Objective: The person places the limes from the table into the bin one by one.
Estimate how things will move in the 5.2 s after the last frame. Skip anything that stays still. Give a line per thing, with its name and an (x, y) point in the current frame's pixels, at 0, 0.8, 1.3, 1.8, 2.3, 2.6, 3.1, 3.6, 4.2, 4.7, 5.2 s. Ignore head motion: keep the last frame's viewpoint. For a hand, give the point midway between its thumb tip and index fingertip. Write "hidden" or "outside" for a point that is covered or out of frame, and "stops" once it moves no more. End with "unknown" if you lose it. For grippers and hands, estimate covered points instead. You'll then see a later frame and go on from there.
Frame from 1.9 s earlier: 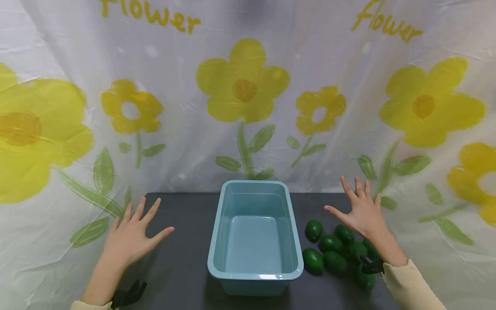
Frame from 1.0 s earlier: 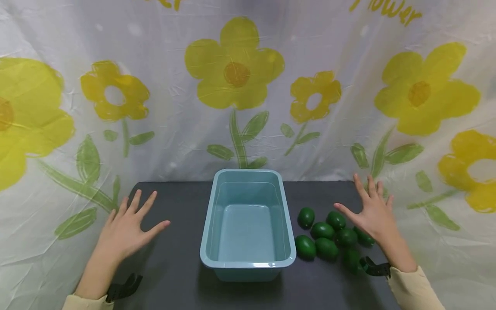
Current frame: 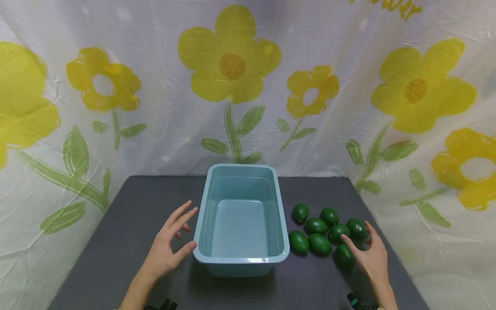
green lime: (345, 257) (347, 254) (344, 257) (347, 255) (353, 248) (354, 239) (349, 227) (337, 217) (323, 211) (307, 201) (295, 191)
left hand: (193, 224) (206, 231) stops
right hand: (350, 227) (338, 239) (338, 252) (342, 251) (350, 245) (352, 236) (347, 224) (334, 215) (322, 209) (306, 201) (293, 190)

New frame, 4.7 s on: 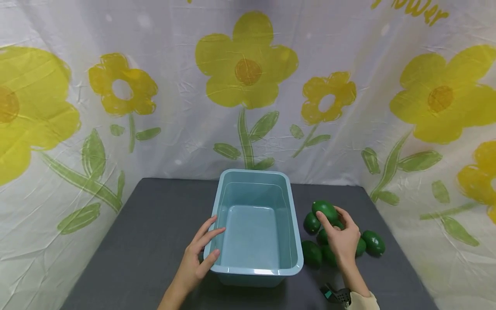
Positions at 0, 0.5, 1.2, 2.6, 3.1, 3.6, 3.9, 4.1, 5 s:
green lime: (325, 212) (313, 201) (301, 192) (262, 213) stops
right hand: (320, 210) (307, 198) (294, 191) (321, 197) (333, 209) (332, 229) (326, 240) (323, 246) (328, 251)

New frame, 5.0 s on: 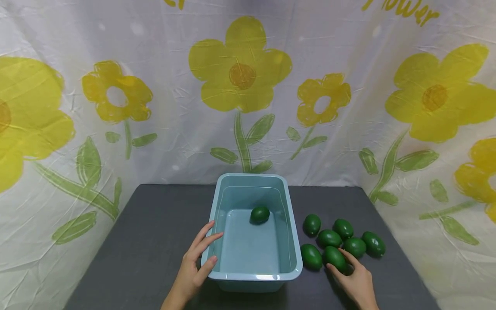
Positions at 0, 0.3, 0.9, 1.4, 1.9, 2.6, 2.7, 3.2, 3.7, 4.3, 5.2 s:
green lime: (335, 259) (336, 255) (337, 245) (336, 240) (337, 224) (320, 210) (314, 207) (295, 201) (287, 200) (241, 216) (241, 216)
right hand: (327, 254) (329, 250) (331, 241) (329, 235) (331, 219) (314, 207) (309, 204) (290, 198) (284, 196) (295, 197) (324, 213)

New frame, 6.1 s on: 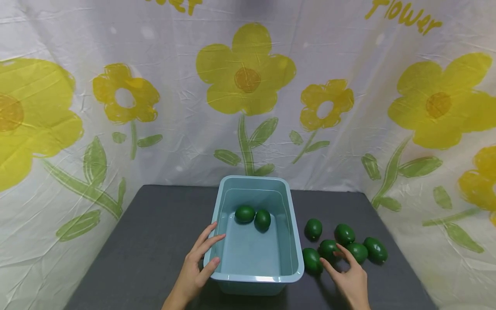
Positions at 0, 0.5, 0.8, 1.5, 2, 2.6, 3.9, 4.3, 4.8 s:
green lime: (312, 261) (312, 261) (312, 261) (313, 261) (313, 261) (316, 254) (327, 222) (327, 214) (321, 207)
right hand: (324, 249) (316, 263) (316, 266) (312, 263) (310, 261) (314, 256) (325, 223) (326, 216) (319, 210)

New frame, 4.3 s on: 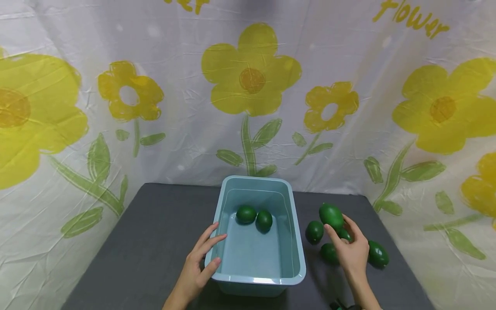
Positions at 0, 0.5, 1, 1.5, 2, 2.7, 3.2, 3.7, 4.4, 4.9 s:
green lime: (331, 217) (326, 210) (310, 206) (295, 203) (290, 206) (247, 269) stops
right hand: (328, 218) (322, 212) (306, 208) (292, 205) (287, 207) (295, 205) (317, 200) (329, 213) (331, 235) (327, 247)

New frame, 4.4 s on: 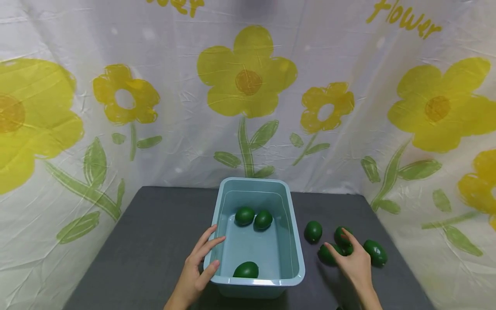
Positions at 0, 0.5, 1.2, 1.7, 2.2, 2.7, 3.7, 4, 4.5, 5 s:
green lime: (330, 253) (332, 254) (330, 253) (331, 252) (334, 246) (336, 234) (336, 220) (331, 216) (321, 212) (308, 210)
right hand: (329, 235) (325, 247) (326, 253) (325, 252) (328, 244) (331, 235) (331, 220) (326, 217) (314, 214) (303, 211)

